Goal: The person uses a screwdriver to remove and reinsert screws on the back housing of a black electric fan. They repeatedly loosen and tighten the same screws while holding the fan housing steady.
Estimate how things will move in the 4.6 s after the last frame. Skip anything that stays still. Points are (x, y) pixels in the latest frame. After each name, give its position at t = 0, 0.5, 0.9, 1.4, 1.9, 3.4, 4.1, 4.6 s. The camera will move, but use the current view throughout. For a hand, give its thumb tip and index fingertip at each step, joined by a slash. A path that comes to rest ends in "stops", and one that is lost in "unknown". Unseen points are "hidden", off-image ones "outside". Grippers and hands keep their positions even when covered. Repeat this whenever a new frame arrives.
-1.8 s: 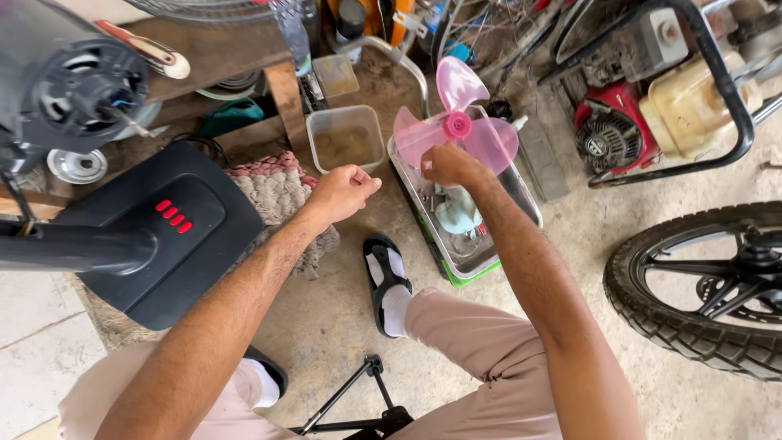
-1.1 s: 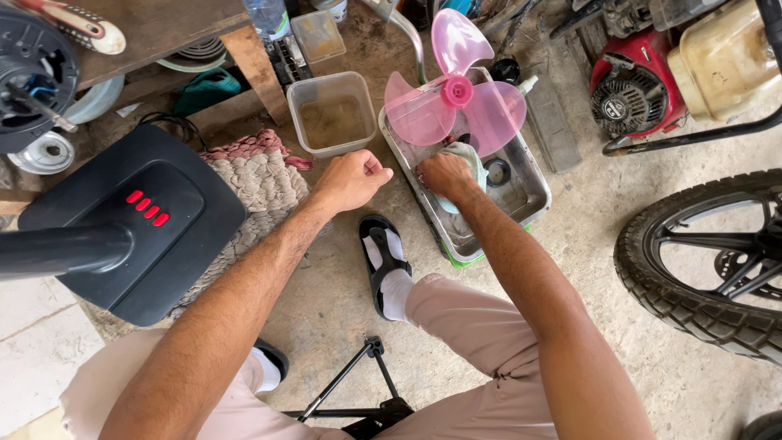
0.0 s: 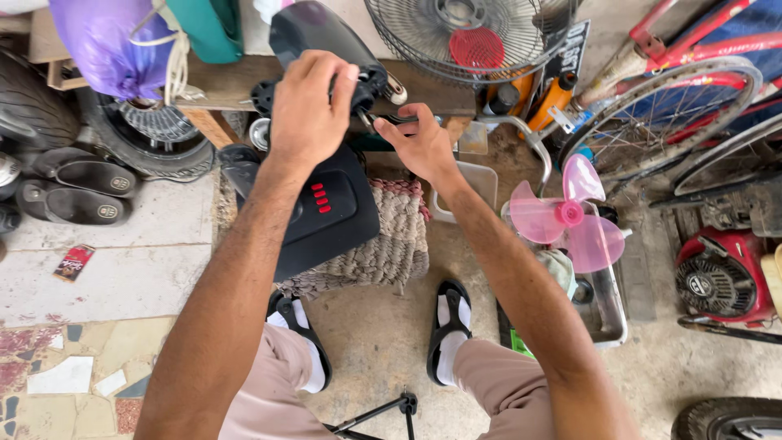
black electric fan motor housing: (325, 51) (333, 62) (329, 61) (332, 60) (337, 60) (334, 72) (334, 73) (326, 62)
left hand: (350, 75)/(344, 76) (309, 103)/(311, 70) (311, 99)/(309, 67) (314, 98)/(310, 65) (321, 84)/(324, 62) (350, 50)/(366, 54) (354, 53)/(367, 57) (366, 87)/(358, 64)
right hand: (377, 123)/(404, 115) (351, 98)/(361, 120) (345, 100)/(355, 122) (342, 103)/(351, 123) (346, 99)/(354, 121) (369, 78)/(377, 62) (372, 76)/(369, 66) (374, 84)/(375, 62)

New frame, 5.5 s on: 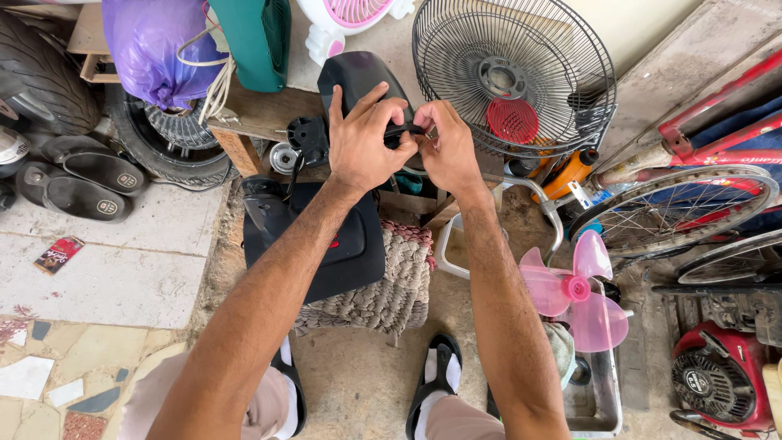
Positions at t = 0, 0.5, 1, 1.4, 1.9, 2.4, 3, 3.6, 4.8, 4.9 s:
black electric fan motor housing: (367, 105) (363, 105) (356, 107) (347, 105) (341, 104) (337, 111) (331, 120) (341, 118) (370, 120) (370, 123)
left hand: (401, 131)/(399, 115) (395, 141)/(391, 121) (395, 141)/(396, 115) (397, 141)/(398, 114) (397, 149)/(401, 117) (382, 99)/(383, 130) (339, 139)/(338, 133) (349, 151)/(332, 145) (351, 152)/(339, 141) (351, 151)/(339, 139)
right hand: (416, 138)/(421, 121) (413, 143)/(417, 125) (411, 131)/(418, 125) (414, 132)/(419, 124) (412, 147)/(417, 122) (378, 161)/(413, 125) (384, 162)/(418, 125) (378, 165)/(411, 124) (418, 168)/(426, 127) (418, 165)/(421, 127)

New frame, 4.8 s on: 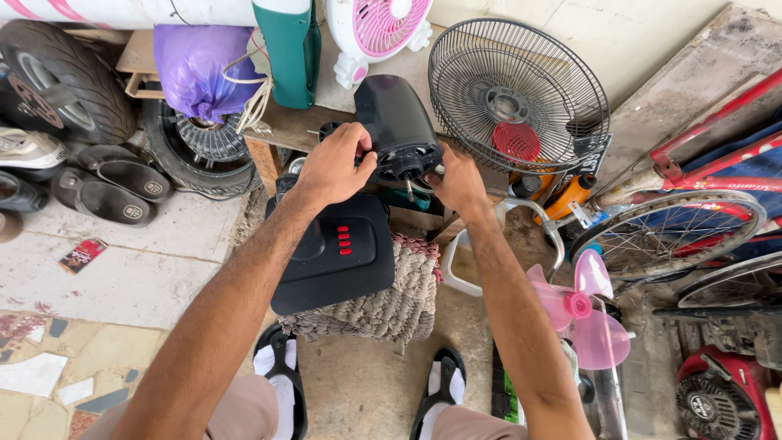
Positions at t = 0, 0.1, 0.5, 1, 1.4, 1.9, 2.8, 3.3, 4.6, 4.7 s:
black electric fan motor housing: (397, 125) (397, 127) (394, 136) (384, 157) (377, 224) stops
screwdriver with patterned handle: hidden hidden (456, 165) (484, 190) (519, 212) (508, 228) (493, 266) (558, 228) (478, 276) (478, 276)
left hand: (372, 158)/(362, 148) (372, 157)/(362, 146) (373, 158)/(364, 146) (385, 159)/(374, 138) (433, 149)/(421, 139) (509, 179)/(525, 179) (475, 94)/(504, 108) (510, 230)/(520, 206) (452, 267)/(452, 254) (454, 263)/(454, 251)
right hand: (428, 177)/(437, 141) (428, 175)/(432, 141) (454, 170)/(458, 156) (504, 210)/(507, 197) (557, 250)/(548, 227) (523, 266)/(511, 234) (500, 223)/(476, 247) (538, 249)/(584, 179) (460, 297)/(463, 268) (458, 289)/(464, 263)

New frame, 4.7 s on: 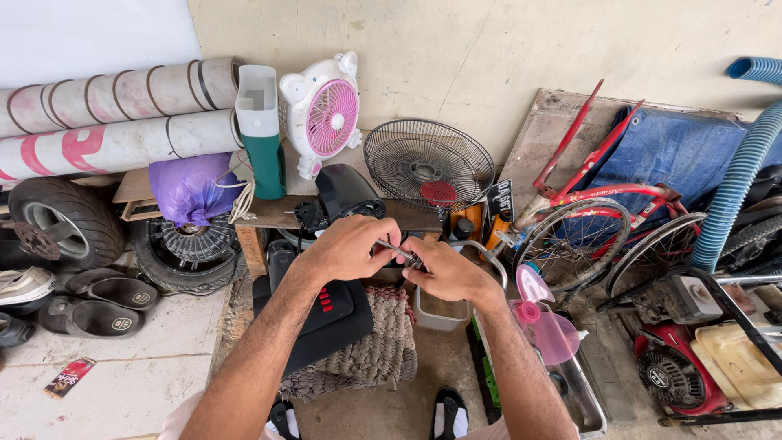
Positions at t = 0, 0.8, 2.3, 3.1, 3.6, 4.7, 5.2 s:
black electric fan motor housing: (349, 198) (349, 198) (316, 186) (311, 185) stops
screwdriver with patterned handle: (409, 259) (412, 261) (377, 212) (388, 191) (360, 179) (371, 175) (366, 188)
left hand: (392, 254)/(389, 245) (365, 235)/(362, 208) (336, 224)/(334, 198) (335, 223)/(335, 200) (335, 219)/(330, 217) (340, 224)/(337, 213) (338, 228)/(337, 214)
right hand: (399, 272)/(399, 254) (393, 250)/(384, 225) (354, 218)/(356, 220) (357, 211)/(351, 213) (340, 206)/(347, 202) (354, 212)/(358, 207) (349, 220)/(351, 214)

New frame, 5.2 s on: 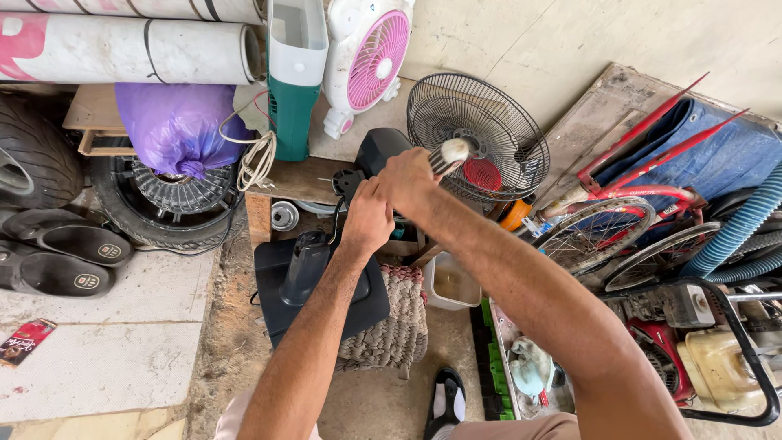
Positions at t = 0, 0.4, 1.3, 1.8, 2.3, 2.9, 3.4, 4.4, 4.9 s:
black electric fan motor housing: (385, 164) (386, 166) (414, 165) (420, 165) (421, 165) (418, 166) (416, 167) (415, 166) (403, 163)
screwdriver with patterned handle: (433, 166) (455, 162) (422, 249) (419, 249) (417, 249) (408, 240) (406, 238) (424, 240) (435, 199)
left hand: (388, 207)/(390, 192) (391, 202)/(390, 193) (394, 198)/(395, 191) (401, 198)/(407, 167) (401, 199)/(401, 188) (395, 202)/(396, 192) (393, 204)/(398, 179) (402, 211)/(402, 173) (388, 201)/(386, 165)
right hand: (407, 202)/(408, 194) (419, 190)/(412, 193) (410, 223)/(401, 209) (409, 223)/(406, 200) (408, 223)/(402, 202) (403, 224)/(401, 203) (401, 223)/(399, 201) (411, 215)/(408, 210) (409, 196)/(413, 166)

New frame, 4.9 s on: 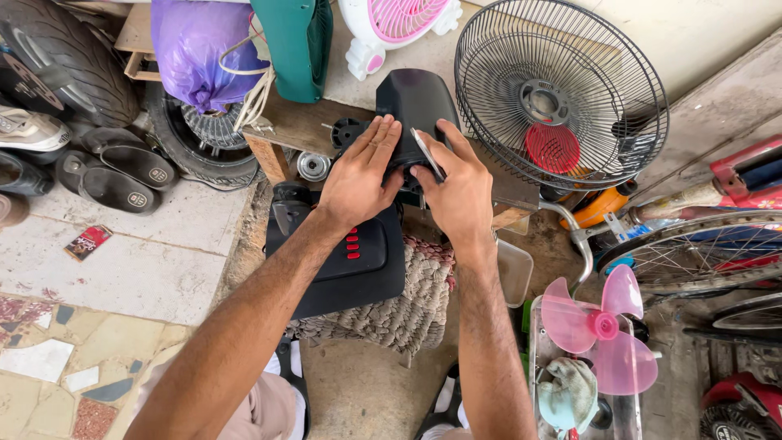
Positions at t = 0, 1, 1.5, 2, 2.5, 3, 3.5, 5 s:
black electric fan motor housing: (415, 122) (409, 128) (401, 130) (404, 126) (397, 126) (394, 127) (407, 125) (413, 135)
screwdriver with patterned handle: (448, 180) (451, 183) (441, 182) (474, 164) (472, 142) (442, 91) (457, 142) (464, 231)
left hand: (396, 172)/(394, 123) (394, 174)/(383, 130) (393, 173)/(383, 129) (393, 167)/(382, 128) (391, 167)/(381, 127) (383, 163)/(376, 138) (382, 163)/(376, 133) (390, 162)/(395, 143)
right hand: (414, 171)/(421, 129) (410, 164)/(421, 140) (404, 165)/(428, 140) (379, 167)/(409, 160) (377, 157)/(404, 160) (389, 151)/(394, 147) (396, 175)/(410, 176) (441, 187)/(453, 187)

